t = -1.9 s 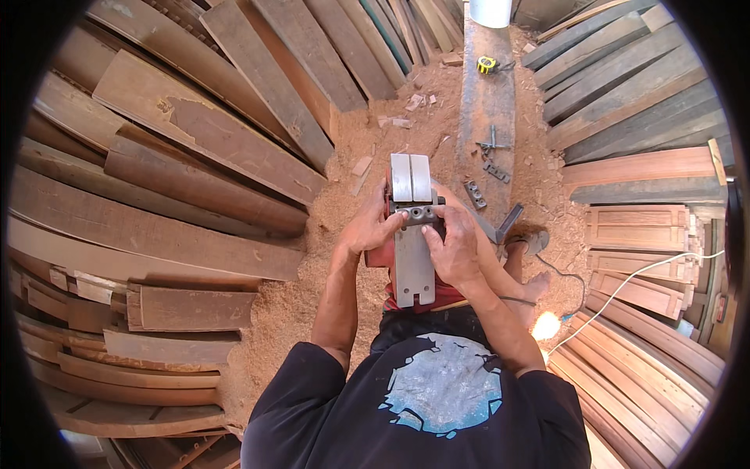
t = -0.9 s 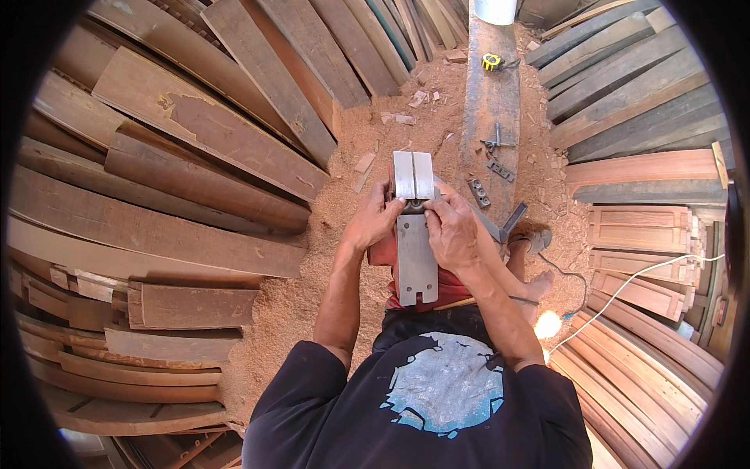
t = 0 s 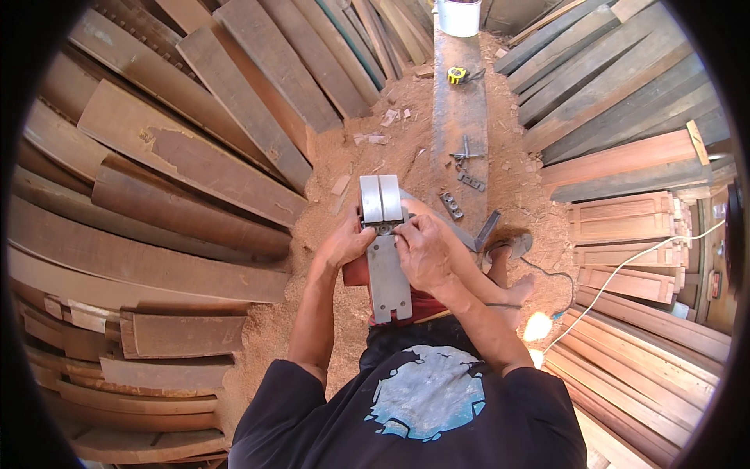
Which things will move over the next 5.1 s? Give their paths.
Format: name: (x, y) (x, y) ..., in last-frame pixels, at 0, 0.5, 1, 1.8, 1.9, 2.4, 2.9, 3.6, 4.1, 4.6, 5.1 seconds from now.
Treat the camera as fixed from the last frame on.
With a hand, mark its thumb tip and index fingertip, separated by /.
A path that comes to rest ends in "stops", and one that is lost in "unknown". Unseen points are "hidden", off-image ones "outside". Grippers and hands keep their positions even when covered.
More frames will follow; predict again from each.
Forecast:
electric hand planer with silver sole: (384, 251) (390, 251) (386, 254) (391, 248) (392, 248) (393, 245) (396, 245) (402, 245) (404, 243) (404, 241) (398, 243)
three-hole metal blade clamp plate: (384, 229) (391, 230) (385, 236) (389, 230) (390, 229) (392, 226) (393, 226) (400, 224) (404, 224) (403, 221) (397, 225)
small metal bolt: hidden hidden hidden (452, 197) (439, 213) (403, 224) hidden hidden hidden hidden hidden
left hand: (376, 232)/(376, 197) (376, 231)/(373, 214) (365, 237)/(362, 212) (372, 232)/(378, 214) (374, 230)/(381, 211) (377, 227)/(368, 209) (387, 226)/(379, 206) (391, 224)/(372, 204) (393, 227)/(374, 211) (392, 224)/(374, 206) (386, 225)/(369, 206)
right hand: (398, 239)/(398, 232) (476, 186)/(482, 180) (468, 197)/(470, 191) (454, 199)/(454, 194) (441, 215)/(440, 209) (411, 226)/(408, 220) (410, 227)/(411, 223) (407, 222)/(415, 214) (413, 228)/(417, 220) (409, 228)/(411, 215) (412, 227)/(414, 222)

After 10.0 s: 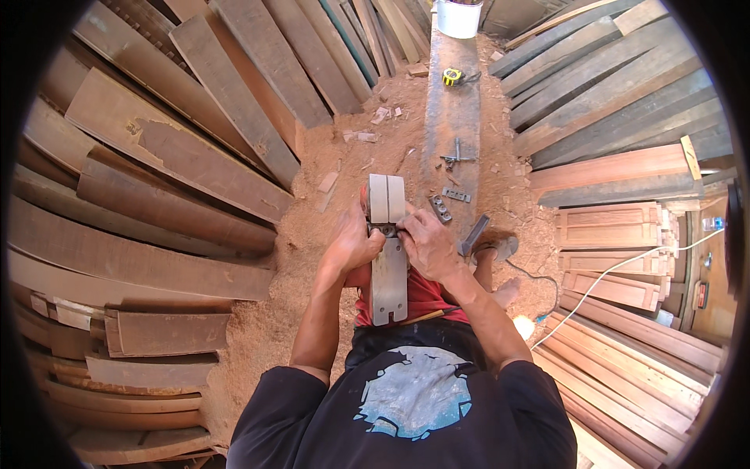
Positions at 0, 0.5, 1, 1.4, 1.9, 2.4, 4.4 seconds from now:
small metal bolt: hidden hidden hidden hidden (432, 224) (395, 228) hidden
left hand: (374, 229)/(360, 209) (374, 234)/(360, 212) (372, 237)/(360, 218) (375, 235)/(361, 214) (382, 225)/(366, 205) (381, 226)/(363, 206) (372, 227)/(369, 191)
right hand: (400, 233)/(401, 227) (406, 225)/(409, 220) (440, 173)/(437, 169) (439, 177)/(438, 173) (435, 225)/(433, 219) (403, 234)/(401, 228) (391, 228)/(395, 222)

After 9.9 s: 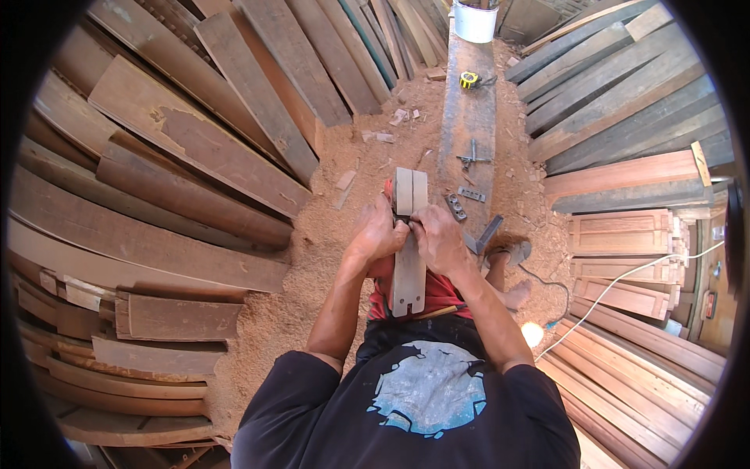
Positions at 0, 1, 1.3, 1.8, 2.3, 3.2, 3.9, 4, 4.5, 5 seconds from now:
electric hand planer with silver sole: (409, 242) (409, 243) (409, 243) (408, 244) (410, 244) (412, 243) (409, 241) (411, 241) (417, 239) (424, 234)
small metal bolt: hidden hidden hidden hidden hidden (462, 195) (407, 222) (407, 222) hidden hidden
left hand: (400, 225)/(381, 204) (400, 225)/(381, 206) (401, 226)/(381, 206) (396, 226)/(381, 208) (399, 228)/(384, 210) (400, 224)/(386, 207) (388, 215)/(387, 200) (389, 214)/(387, 197) (399, 211)/(396, 196) (411, 202)/(404, 195)
right hand: (415, 224)/(417, 219) (416, 225)/(418, 220) (416, 224)/(417, 219) (445, 209)/(448, 206) (468, 169)/(471, 168) (464, 199)/(464, 195) (417, 231)/(413, 224) (416, 230)/(414, 223) (413, 225)/(411, 218) (415, 212)/(427, 212)

